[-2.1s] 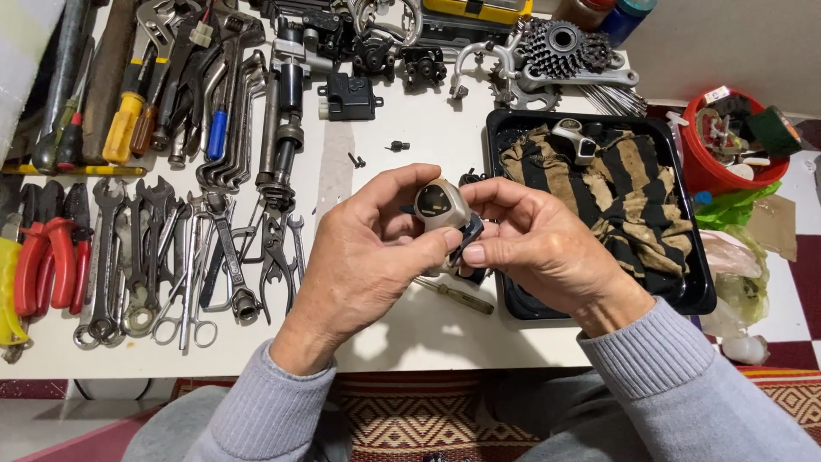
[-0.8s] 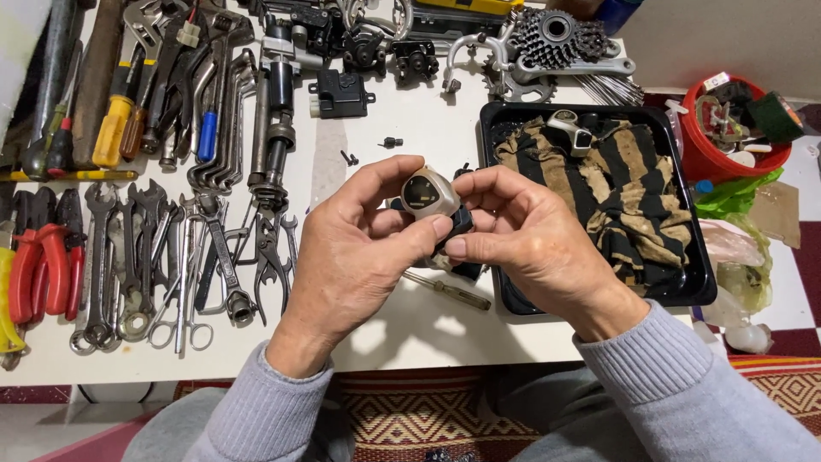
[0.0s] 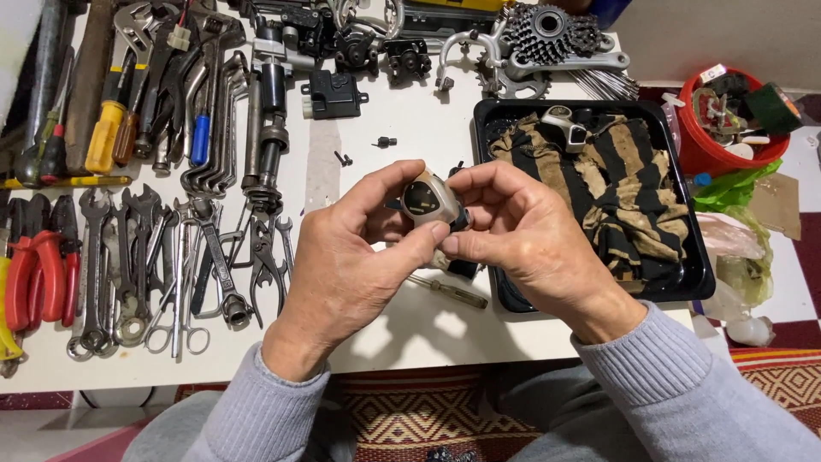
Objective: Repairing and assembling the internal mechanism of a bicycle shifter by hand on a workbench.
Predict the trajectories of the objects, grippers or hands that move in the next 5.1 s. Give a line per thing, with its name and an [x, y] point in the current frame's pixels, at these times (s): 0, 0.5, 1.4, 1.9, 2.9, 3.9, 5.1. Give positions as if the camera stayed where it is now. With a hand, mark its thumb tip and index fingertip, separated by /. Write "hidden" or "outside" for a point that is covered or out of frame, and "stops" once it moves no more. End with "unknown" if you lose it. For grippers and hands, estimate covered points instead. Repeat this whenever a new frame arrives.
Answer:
silver and black shifter gear indicator housing: [432, 204] [432, 203] [433, 206] [433, 206] [434, 211] [437, 214] [441, 226]
left hand: [438, 229]/[425, 168] [441, 234]/[421, 162] [441, 234]/[425, 169] [444, 235]/[430, 167] [443, 242]/[436, 179] [442, 245]/[443, 181] [441, 235]/[442, 195]

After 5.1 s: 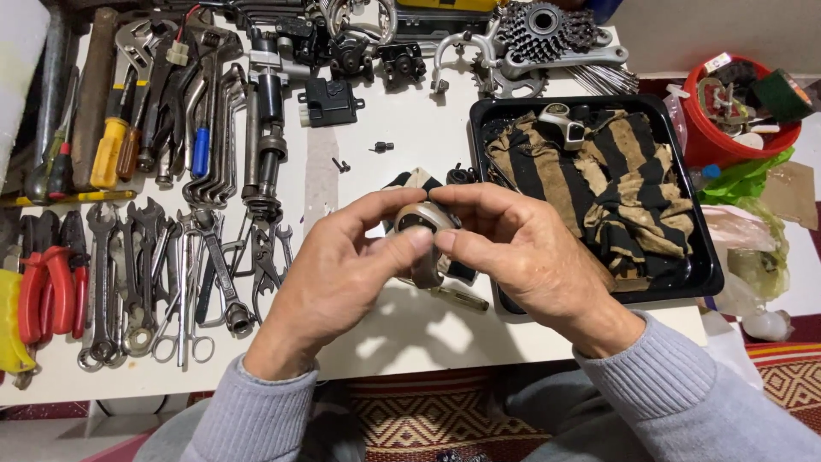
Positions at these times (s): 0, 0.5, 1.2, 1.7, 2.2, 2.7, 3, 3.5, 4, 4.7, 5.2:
silver and black shifter gear indicator housing: [427, 227] [430, 229] [434, 225] [430, 221] [431, 220] [437, 212] [429, 213] [437, 214] [431, 215] [423, 203] [424, 205]
left hand: [425, 237]/[429, 196] [423, 227]/[425, 211] [425, 225]/[424, 217] [413, 218]/[409, 208] [409, 212]/[414, 207] [420, 204]/[428, 182] [409, 206]/[425, 185] [424, 216]/[428, 185] [430, 219]/[429, 175] [407, 203]/[435, 183] [393, 200]/[432, 195]
right hand: [439, 237]/[425, 195] [436, 240]/[431, 201] [438, 235]/[429, 205] [438, 242]/[434, 193] [443, 240]/[436, 193] [436, 234]/[449, 200] [428, 240]/[434, 201] [450, 240]/[441, 186] [437, 255]/[436, 208] [438, 233]/[460, 177] [452, 226]/[460, 191]

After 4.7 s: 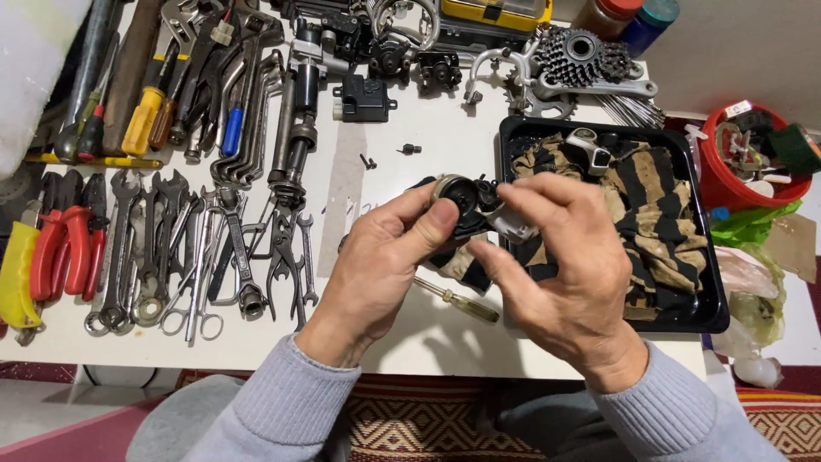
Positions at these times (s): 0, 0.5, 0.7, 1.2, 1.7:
silver and black shifter gear indicator housing: [464, 208] [463, 210] [466, 211] [476, 208] [480, 218]
left hand: [452, 206]/[476, 190] [437, 202]/[468, 202] [445, 202]/[475, 207] [488, 239]/[485, 199] [491, 244]/[474, 193]
right hand: [475, 239]/[506, 188] [488, 235]/[500, 202] [492, 234]/[499, 206] [492, 233]/[497, 214] [490, 229]/[487, 218]

